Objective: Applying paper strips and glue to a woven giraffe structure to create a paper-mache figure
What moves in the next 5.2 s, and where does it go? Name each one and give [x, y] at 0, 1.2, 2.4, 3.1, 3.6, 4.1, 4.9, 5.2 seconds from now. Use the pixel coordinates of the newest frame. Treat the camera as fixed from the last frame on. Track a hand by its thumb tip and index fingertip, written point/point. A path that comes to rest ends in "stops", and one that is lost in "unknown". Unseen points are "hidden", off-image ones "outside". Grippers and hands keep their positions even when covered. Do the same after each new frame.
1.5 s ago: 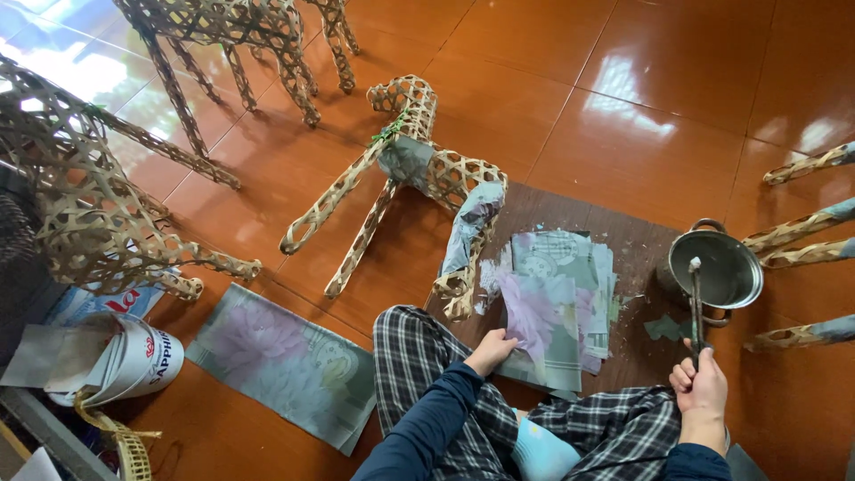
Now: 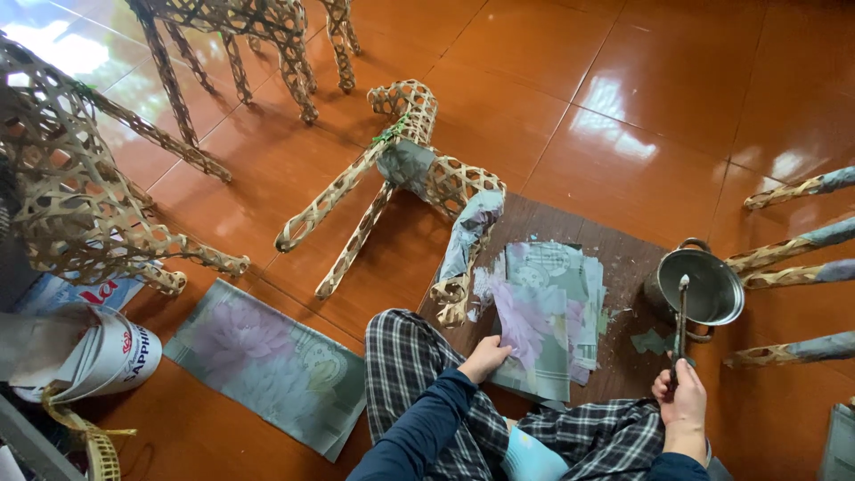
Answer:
long glue applicator with white tips: [680, 327] [680, 324] [680, 315] [674, 316] [663, 315] stops
grey-green paper sheet with purple flower: [532, 337] [532, 333] [588, 303] [588, 303] [577, 304] stops
left hand: [510, 349]/[513, 348] [512, 346]/[514, 337] [513, 318]/[519, 317] [519, 325]/[521, 322] [544, 325]/[524, 305] [535, 329]/[526, 322] [529, 329]/[523, 320] [528, 324]/[526, 324]
right hand: [683, 356]/[671, 349] [680, 351]/[667, 344] [679, 340]/[667, 333] [675, 343]/[669, 340] [660, 346]/[649, 336] stops

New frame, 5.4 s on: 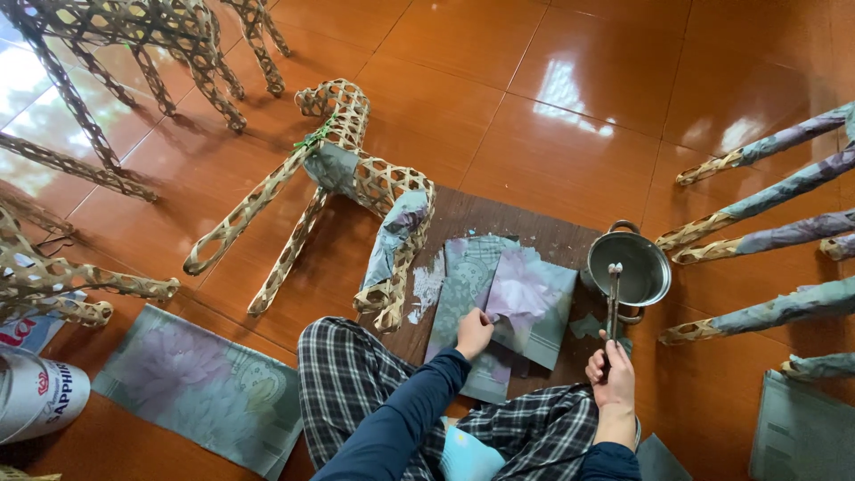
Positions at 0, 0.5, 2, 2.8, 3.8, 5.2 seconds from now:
long glue applicator with white tips: [613, 310] [611, 314] [485, 313] [431, 299] [463, 301] [474, 311]
grey-green paper sheet with purple flower: [530, 305] [483, 300] [455, 304] [466, 303] [459, 311] [460, 304]
left hand: [490, 324]/[487, 323] [447, 328]/[443, 315] [431, 341]/[435, 330] [444, 346]/[440, 336] [441, 335]/[438, 332] [432, 332]/[441, 329]
right hand: [611, 339]/[601, 329] [608, 341]/[599, 332] [530, 353]/[517, 341] [475, 352]/[470, 323] [489, 339]/[500, 321] [506, 342]/[513, 338]

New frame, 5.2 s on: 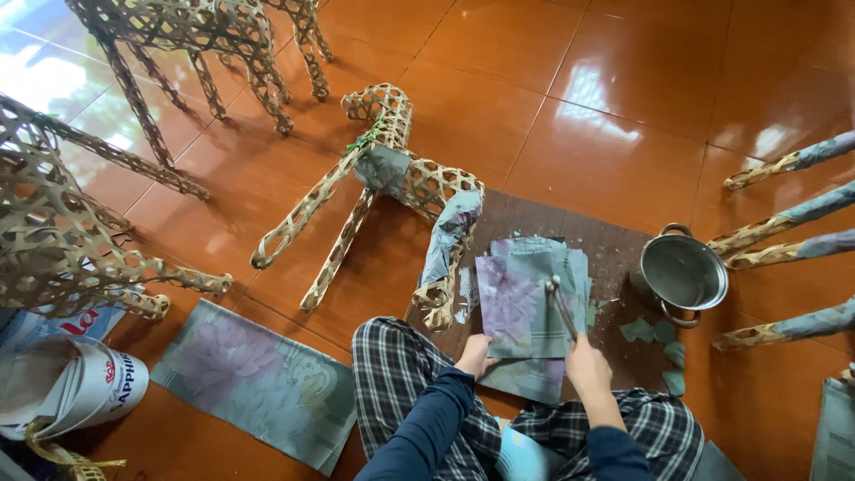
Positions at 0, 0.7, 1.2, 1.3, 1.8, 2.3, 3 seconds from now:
long glue applicator with white tips: [562, 311] [513, 326] [628, 265] [677, 265] [678, 301] stops
grey-green paper sheet with purple flower: [522, 306] [522, 307] [527, 308] [526, 304] [524, 299] [535, 303] [623, 330]
left hand: [492, 334]/[500, 331] [497, 336]/[502, 335] [508, 336]/[514, 336] [508, 331]/[513, 334] [512, 324]/[508, 321] [509, 335]/[505, 334] [442, 291]/[448, 282]
right hand: [571, 345]/[577, 341] [539, 375]/[535, 346] [614, 309]/[621, 301] [660, 302]/[655, 298] [592, 324]/[580, 323] [583, 321]/[575, 310] [681, 364]/[685, 362]

